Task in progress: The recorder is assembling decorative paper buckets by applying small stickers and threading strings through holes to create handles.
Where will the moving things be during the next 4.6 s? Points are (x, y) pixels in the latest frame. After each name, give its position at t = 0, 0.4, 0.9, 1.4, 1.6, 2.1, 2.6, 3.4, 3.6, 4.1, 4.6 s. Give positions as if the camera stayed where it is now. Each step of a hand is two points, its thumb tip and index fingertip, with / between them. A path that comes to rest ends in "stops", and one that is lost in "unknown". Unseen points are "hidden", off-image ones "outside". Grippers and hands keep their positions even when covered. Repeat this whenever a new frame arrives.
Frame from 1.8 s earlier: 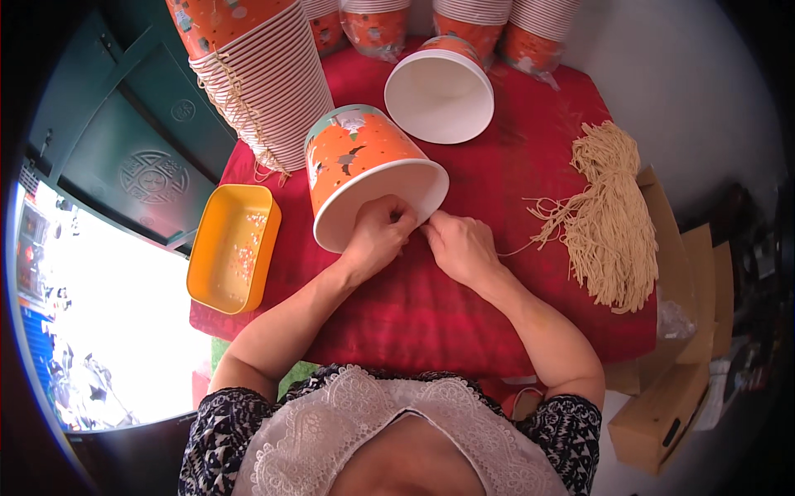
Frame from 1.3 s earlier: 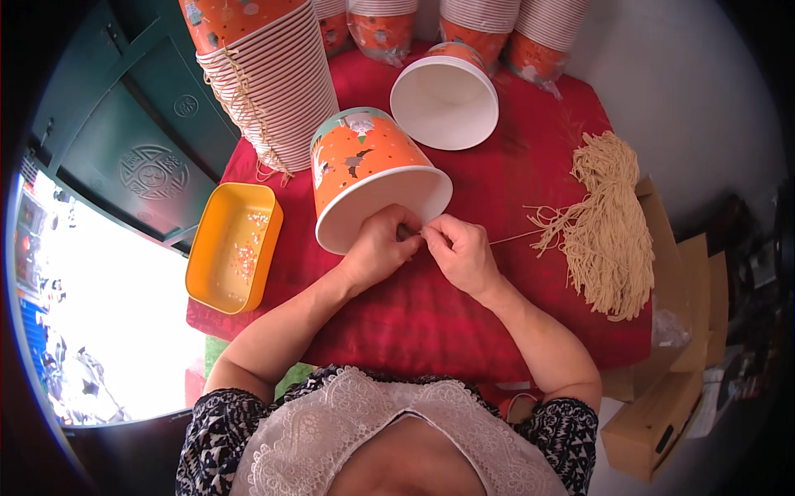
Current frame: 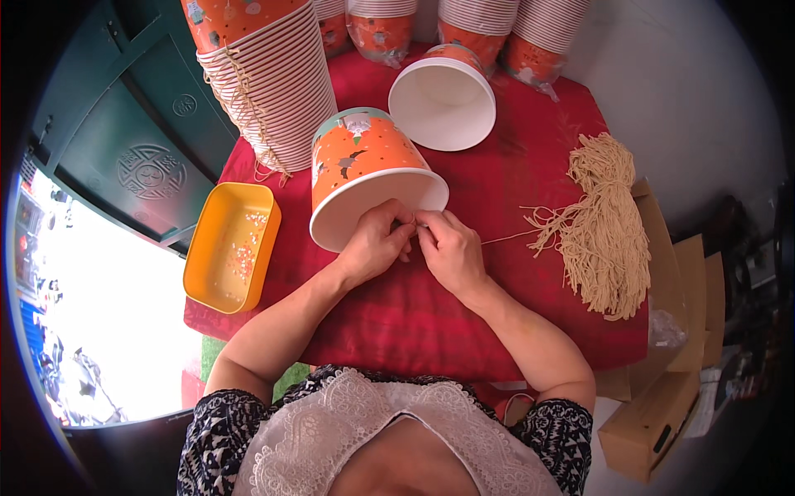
beige handle string: (489, 242) (489, 241) (488, 242) (488, 241) (379, 297) (382, 335) stops
left hand: (413, 226)/(410, 227) (416, 225)/(412, 226) (418, 217)/(410, 221) (414, 225)/(409, 224) (413, 231)/(410, 227) (409, 232)/(409, 224) (412, 229)/(423, 215) (407, 224)/(407, 218) stops
right hand: (422, 227)/(421, 217) (425, 222)/(427, 220) (427, 223)/(430, 218) (417, 243)/(417, 236) (382, 326)/(375, 317) (426, 223)/(426, 214) (430, 221)/(426, 210) (435, 214)/(425, 202) (434, 215)/(424, 203) stops

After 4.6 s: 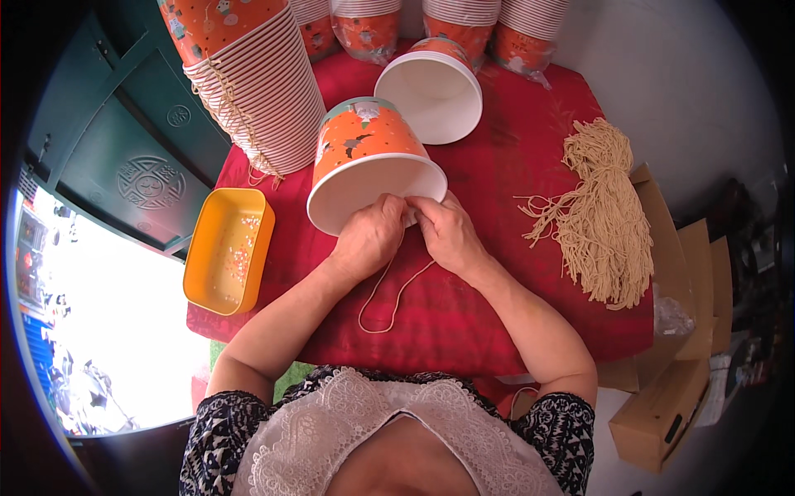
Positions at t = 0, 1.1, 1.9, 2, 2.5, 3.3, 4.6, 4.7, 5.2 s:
beige handle string: (378, 331) (380, 331) (388, 330) (389, 329) (390, 327) (390, 327) (390, 313) stops
left hand: (398, 218)/(397, 211) (398, 216)/(399, 212) (391, 209)/(389, 205) (396, 214)/(395, 213) (406, 208)/(404, 211) (409, 221)/(406, 216) (410, 213)/(410, 212) stops
right hand: (421, 212)/(410, 199) (419, 215)/(421, 212) (421, 229)/(426, 232) (427, 224)/(430, 224) (429, 221)/(423, 213) (426, 217)/(425, 215) (438, 218)/(443, 206) (429, 223)/(433, 206) (426, 220)/(430, 213)

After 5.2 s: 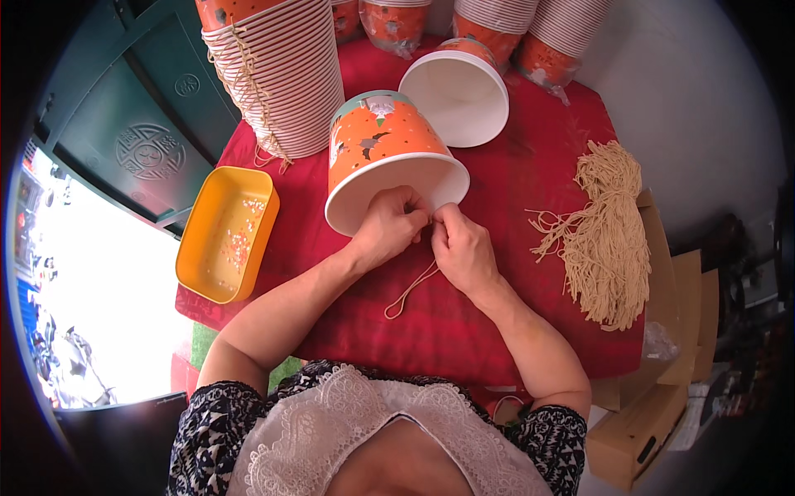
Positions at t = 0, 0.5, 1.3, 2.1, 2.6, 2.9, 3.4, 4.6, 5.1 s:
left hand: (423, 215)/(422, 219) (423, 204)/(424, 218) (418, 222)/(417, 219) (418, 220)/(419, 218) (416, 217)/(416, 214) (416, 217)/(414, 215) (416, 225)/(419, 222) (409, 211)/(407, 212) (404, 218)/(408, 207)

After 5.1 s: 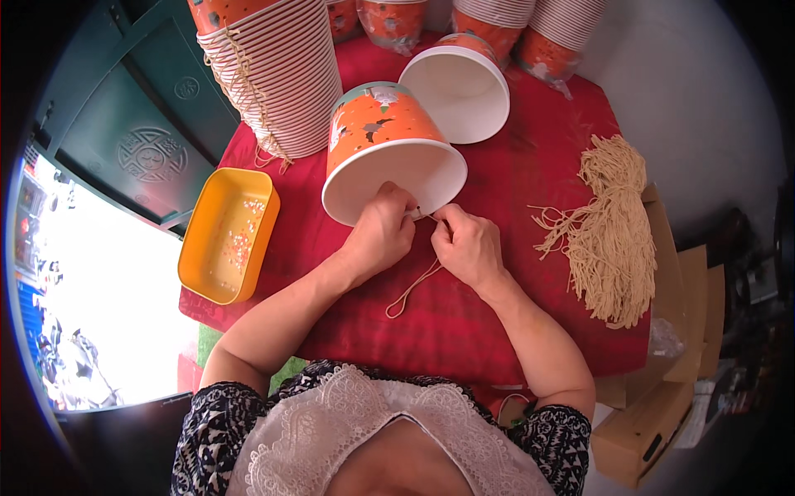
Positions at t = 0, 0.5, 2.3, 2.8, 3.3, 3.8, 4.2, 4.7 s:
beige handle string: (391, 315) (392, 314) (386, 303) (380, 298) (378, 298) (382, 298) (388, 298) (410, 287)
left hand: (405, 215)/(409, 205) (411, 218)/(409, 212) (284, 489)/(250, 457) outside/(227, 490) outside/(216, 495) outside outside (342, 325)/(350, 299)
right hand: (443, 223)/(440, 216) (440, 223)/(438, 217) (437, 205)/(441, 213) (434, 205)/(436, 211) (431, 206)/(432, 210) (429, 202)/(439, 207) (431, 202)/(443, 206) (454, 166)/(465, 175)

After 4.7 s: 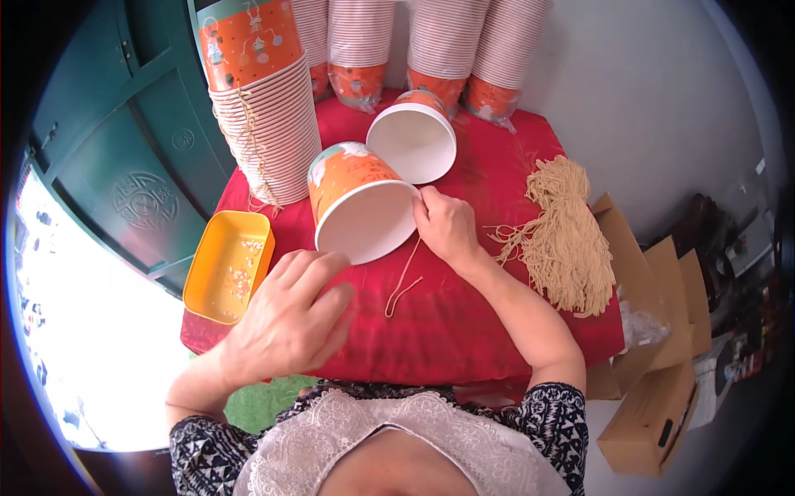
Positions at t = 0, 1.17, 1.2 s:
beige handle string: (390, 306) (440, 241) (439, 243)
left hand: (339, 320)/(345, 292) (316, 239)/(318, 229) (316, 240)/(317, 230)
right hand: (416, 200)/(426, 207) (460, 284)/(456, 297) (460, 290)/(456, 304)

